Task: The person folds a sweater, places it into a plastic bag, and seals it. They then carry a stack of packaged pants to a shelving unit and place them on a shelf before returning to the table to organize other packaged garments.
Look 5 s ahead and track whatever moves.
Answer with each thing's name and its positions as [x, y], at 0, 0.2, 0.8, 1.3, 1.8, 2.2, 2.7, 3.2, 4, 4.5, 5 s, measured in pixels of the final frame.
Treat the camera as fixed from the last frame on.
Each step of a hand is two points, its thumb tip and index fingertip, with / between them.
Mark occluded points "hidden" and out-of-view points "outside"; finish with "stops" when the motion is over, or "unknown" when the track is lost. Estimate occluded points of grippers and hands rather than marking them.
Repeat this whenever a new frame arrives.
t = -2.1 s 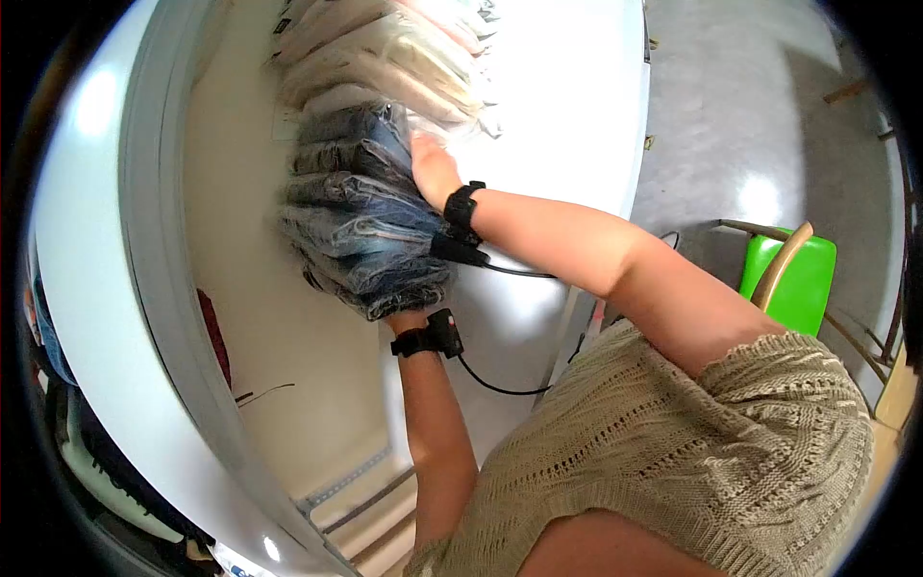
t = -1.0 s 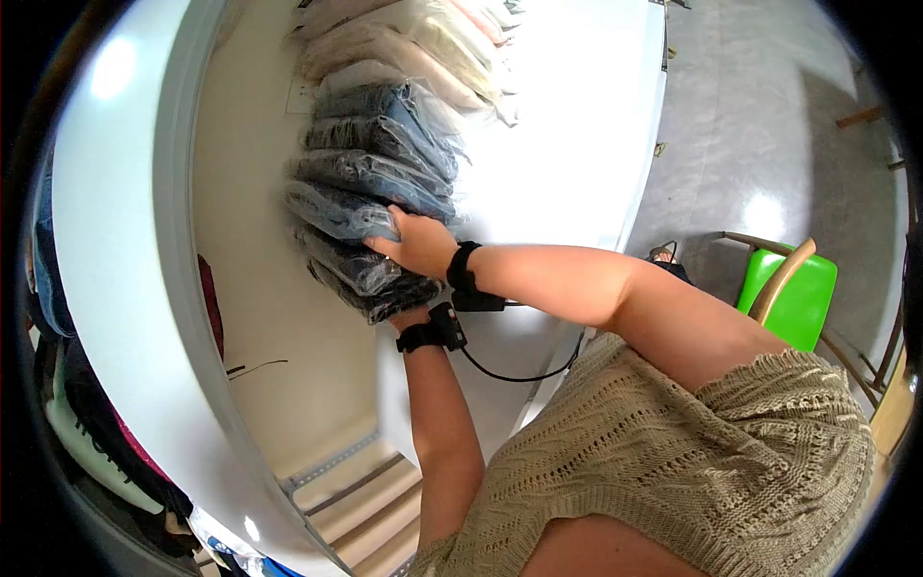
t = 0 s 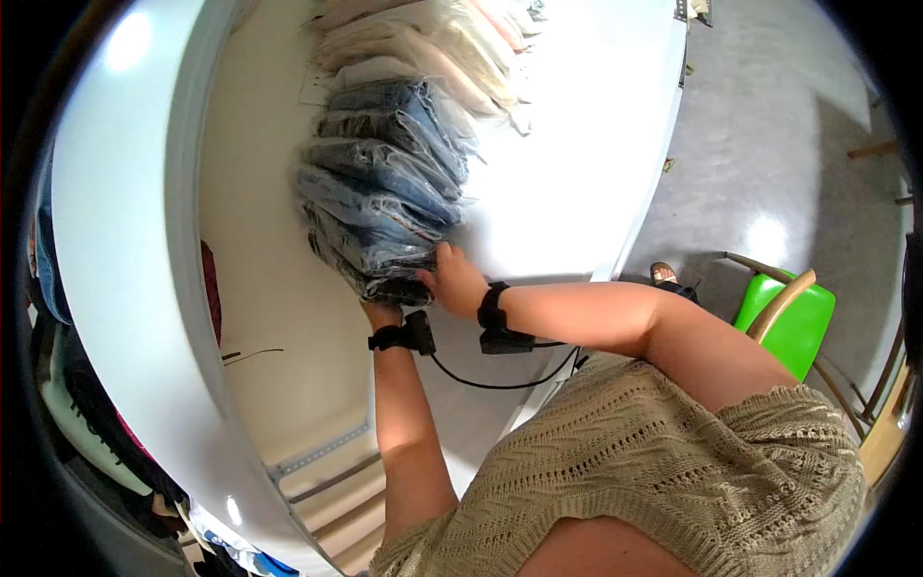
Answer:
left hand: [366, 261]/[370, 252] [370, 247]/[383, 232] [367, 250]/[385, 232] [390, 342]/[367, 327] [581, 454]/[566, 432] [751, 515]/[767, 510] unknown
right hand: [420, 275]/[440, 250] [431, 273]/[444, 248] [594, 281]/[583, 268] [658, 428]/[654, 417] [709, 576]/[715, 568] outside outside outside unknown

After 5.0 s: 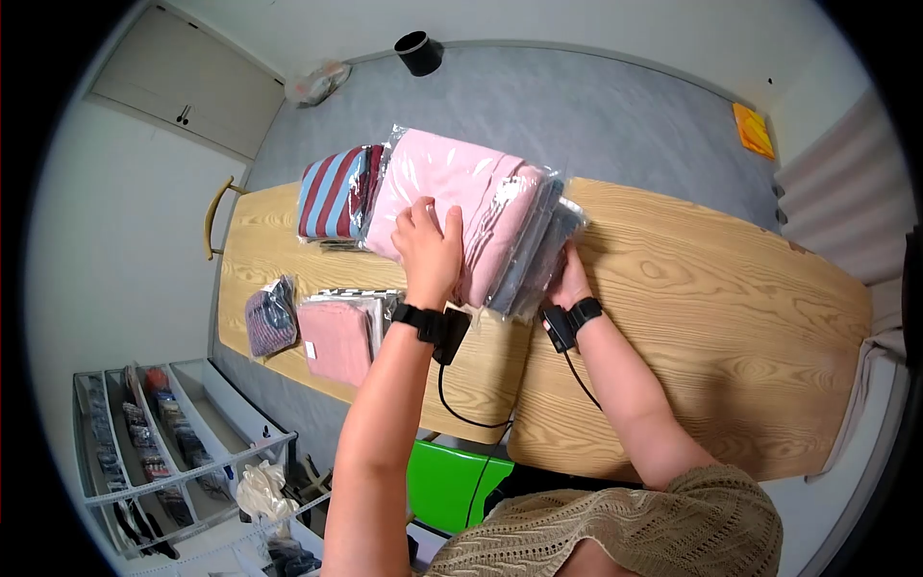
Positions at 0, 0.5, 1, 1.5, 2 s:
stack of bagged pink, light blue and white pants: [469, 219] [471, 325] [457, 353] [484, 340] [480, 341]
left hand: [454, 209]/[427, 195] [425, 380]/[430, 359] [425, 398]/[444, 382] stops
right hand: [569, 228]/[538, 229] [544, 376]/[546, 338] [540, 412]/[557, 367] [616, 254]/[613, 259] [594, 276]/[588, 250]

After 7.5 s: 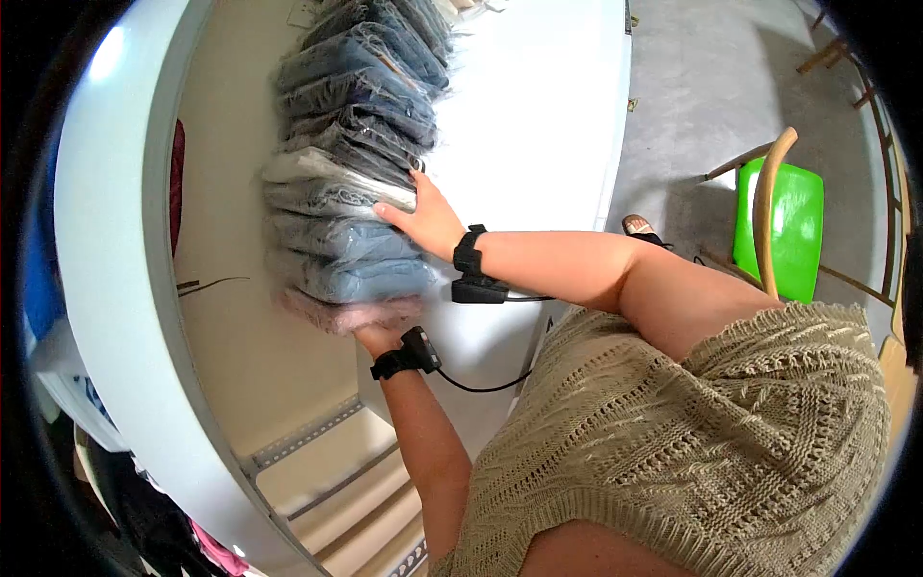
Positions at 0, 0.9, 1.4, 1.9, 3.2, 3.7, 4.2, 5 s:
stack of bagged pink, light blue and white pants: [346, 242] [348, 242] [349, 238] [343, 232] [343, 232] [342, 218] [315, 221] [315, 221]
left hand: [340, 293]/[360, 273] [319, 301]/[329, 272] [344, 296]/[365, 275] unknown
right hand: [380, 199]/[408, 172] [368, 232]/[376, 189] [379, 203]/[407, 191] [374, 200]/[400, 184] [524, 219]/[516, 210] [507, 214]/[495, 204] [490, 252]/[478, 242] [692, 542]/[698, 534]

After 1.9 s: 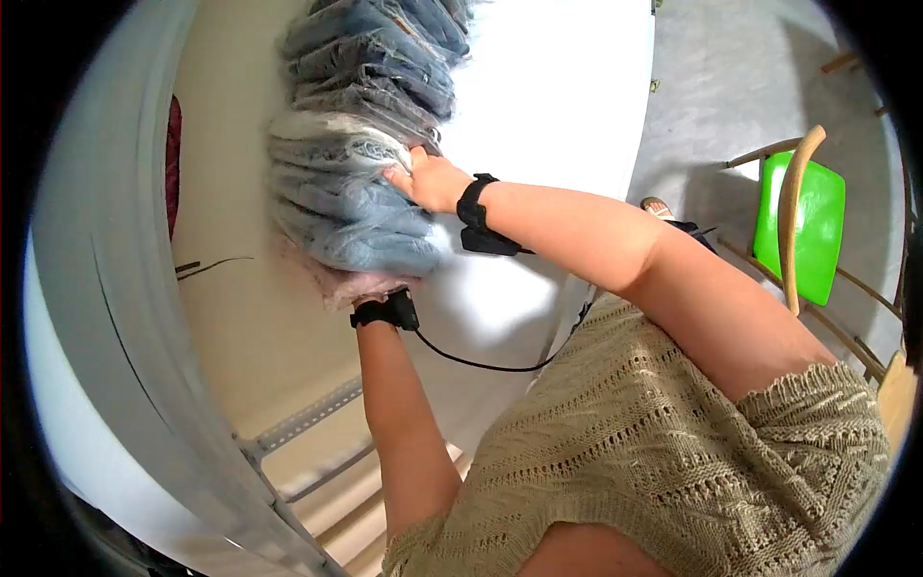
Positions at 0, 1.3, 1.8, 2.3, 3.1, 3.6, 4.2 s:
stack of bagged pink, light blue and white pants: [353, 205] [354, 204] [352, 189] [323, 193] [323, 193] [323, 193] hidden
right hand: [387, 171]/[416, 154] [553, 196]/[544, 186] [533, 189]/[521, 178] [514, 230]/[502, 219] [698, 542]/[705, 534] outside unknown

